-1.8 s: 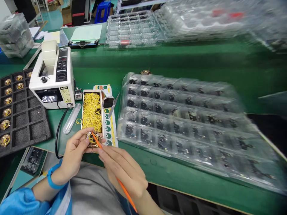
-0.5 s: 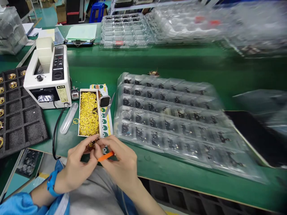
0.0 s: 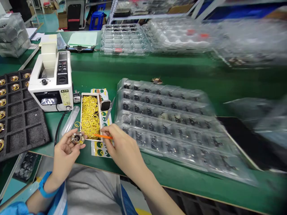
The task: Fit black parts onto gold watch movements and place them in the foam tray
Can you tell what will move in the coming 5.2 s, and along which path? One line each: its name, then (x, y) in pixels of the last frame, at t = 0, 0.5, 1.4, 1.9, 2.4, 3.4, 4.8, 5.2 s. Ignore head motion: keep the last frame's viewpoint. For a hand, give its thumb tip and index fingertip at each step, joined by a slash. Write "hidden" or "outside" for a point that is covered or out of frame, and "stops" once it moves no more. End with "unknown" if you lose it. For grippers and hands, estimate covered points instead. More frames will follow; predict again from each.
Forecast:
orange plastic stick: (103, 137) (246, 139) (145, 161) (149, 163) (129, 149) (112, 143) (121, 168) (122, 169)
gold watch case: (78, 139) (73, 133) (111, 144) (106, 147) (102, 147) (98, 144) (98, 154) (96, 153)
small black watch part: hidden hidden (120, 154) (119, 149) (103, 149) hidden hidden hidden
left hand: (82, 142)/(77, 130) (77, 133)/(71, 124) (118, 150)/(113, 159) (106, 150)/(107, 134) (99, 154)/(103, 137) (102, 143)/(97, 138) (99, 155)/(103, 149) (100, 150)/(96, 147)
right hand: (105, 132)/(101, 136) (224, 136)/(227, 142) (128, 156)/(124, 150) (123, 150)/(121, 155) (109, 147)/(108, 156) (101, 140)/(104, 148) (107, 155)/(102, 153) (106, 155)/(106, 155)

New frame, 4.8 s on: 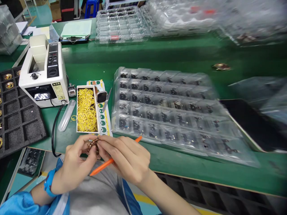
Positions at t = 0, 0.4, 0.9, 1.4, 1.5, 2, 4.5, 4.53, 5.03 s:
orange plastic stick: (115, 158) (116, 158) (116, 163) (115, 149) (112, 147) (132, 165) (115, 55) (114, 54) (154, 88)
gold watch case: (93, 145) (91, 144) (88, 149) (88, 142) (88, 145) (99, 147) hidden hidden (114, 57)
gold watch case: (9, 85) (9, 85) (9, 85) (9, 85) (9, 85) (9, 85) (9, 85) (9, 85) (2, 86)
left hand: (94, 147)/(98, 140) (95, 142)/(91, 139) (99, 149)/(89, 150) (86, 140)/(96, 136) (85, 143)/(98, 138) (41, 94)/(44, 100) (7, 96)/(9, 97) (7, 94)/(9, 95) (6, 79)/(3, 84)
right hand: (101, 146)/(97, 145) (100, 146)/(100, 146) (98, 146)/(97, 153) (92, 140)/(100, 156) (92, 140)/(97, 154) (106, 152)/(108, 162) (108, 50)/(114, 61) (108, 51)/(114, 60) (140, 85)/(136, 102)

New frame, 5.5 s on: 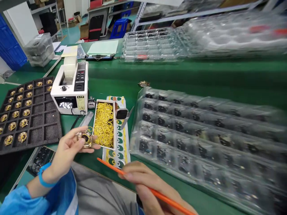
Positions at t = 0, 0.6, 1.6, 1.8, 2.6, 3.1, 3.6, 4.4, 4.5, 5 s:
orange plastic stick: (171, 148) (144, 194) (127, 192) (173, 197) (121, 171) (124, 153) (283, 147) (209, 185) (170, 179) (140, 164)
gold watch case: (85, 139) (105, 155) (107, 152) (104, 155) (109, 159) (96, 149) (96, 148) (110, 151) (113, 154) (113, 157)
small black watch part: hidden hidden hidden hidden hidden hidden hidden (155, 160) (128, 162) (113, 158)
left hand: (87, 138)/(88, 129) (101, 153)/(110, 143) (108, 152)/(108, 142) (113, 157)/(110, 149) (107, 166)/(119, 150) (100, 151)/(101, 141) (97, 141)/(97, 140) (110, 154)/(112, 139) (112, 156)/(114, 140) (111, 162)/(115, 142)

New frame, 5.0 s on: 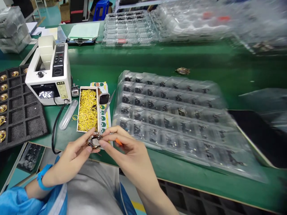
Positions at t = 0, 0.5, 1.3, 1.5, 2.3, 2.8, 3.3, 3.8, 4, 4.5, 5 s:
orange plastic stick: (118, 142) (113, 142) (101, 142) (109, 190) (110, 159) (110, 160) (123, 162) (111, 170) (115, 158) (125, 164) (134, 169)
gold watch case: (95, 141) (93, 140) (85, 140) (81, 141) (88, 144) (88, 144) (83, 147) (82, 148) (84, 147) (87, 140) (111, 152)
left hand: (93, 146)/(96, 126) (94, 146)/(98, 128) (92, 142)/(96, 141) (89, 140)/(88, 141) (93, 146)/(96, 139) (93, 147)/(97, 140) (95, 144)/(88, 144) (101, 151)/(91, 151) (96, 147)/(95, 150) (71, 129)/(72, 118) (48, 88)/(47, 94)
right hand: (100, 140)/(100, 146) (99, 138)/(97, 142) (96, 139)/(95, 143) (93, 153)/(89, 153) (97, 144)/(94, 144) (97, 144)/(93, 144) (103, 146)/(99, 145) (96, 150)/(96, 160) (96, 145)/(104, 163) (100, 147)/(96, 154) (112, 155)/(109, 163)

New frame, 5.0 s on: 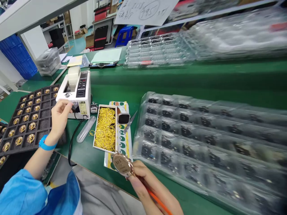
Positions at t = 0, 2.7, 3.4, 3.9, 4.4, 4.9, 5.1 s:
orange plastic stick: (155, 198) (136, 84) (162, 115) (161, 184) (148, 186) (132, 201) (150, 193)
gold watch case: (123, 164) (125, 90) (111, 89) stops
gold watch case: (56, 95) (56, 95) (56, 95) (76, 133) (103, 149) (104, 153) (108, 156)
left hand: (74, 104)/(72, 108) (50, 109)/(53, 110) (59, 92)/(57, 94) (74, 126)/(75, 124) (102, 152)/(106, 142) (104, 154)/(106, 143) (108, 157)/(109, 145)
right hand: (129, 175)/(126, 184) (129, 88)/(135, 98) (147, 115)/(148, 123) (177, 191)/(134, 175) (126, 171)/(120, 168) (125, 190)/(113, 184) (127, 174)/(121, 168)

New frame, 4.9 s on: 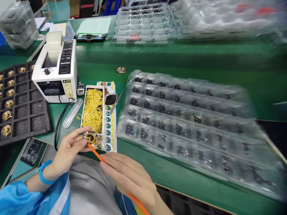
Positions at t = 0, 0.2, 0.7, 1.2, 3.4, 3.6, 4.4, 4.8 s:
orange plastic stick: (117, 179) (134, 170) (106, 175) (153, 177) (220, 104) (245, 108) (124, 176) (126, 144)
gold watch case: (91, 139) (95, 141) (94, 140) (92, 141) (91, 133) (106, 140) (106, 140) (99, 137)
small black watch part: hidden hidden hidden hidden hidden (197, 115) (107, 149) (103, 141)
left hand: (91, 139)/(92, 127) (95, 142)/(96, 129) (92, 135)/(95, 129) (102, 142)/(96, 138) (89, 135)/(89, 121) (105, 143)/(109, 134) (108, 143)/(108, 146) (103, 141)/(101, 145)
right hand: (111, 170)/(100, 167) (112, 155)/(108, 152) (100, 160)/(89, 154) (135, 161)/(119, 155) (206, 111)/(209, 114) (193, 111)/(201, 119) (118, 149)/(108, 150) (107, 140)/(104, 147)

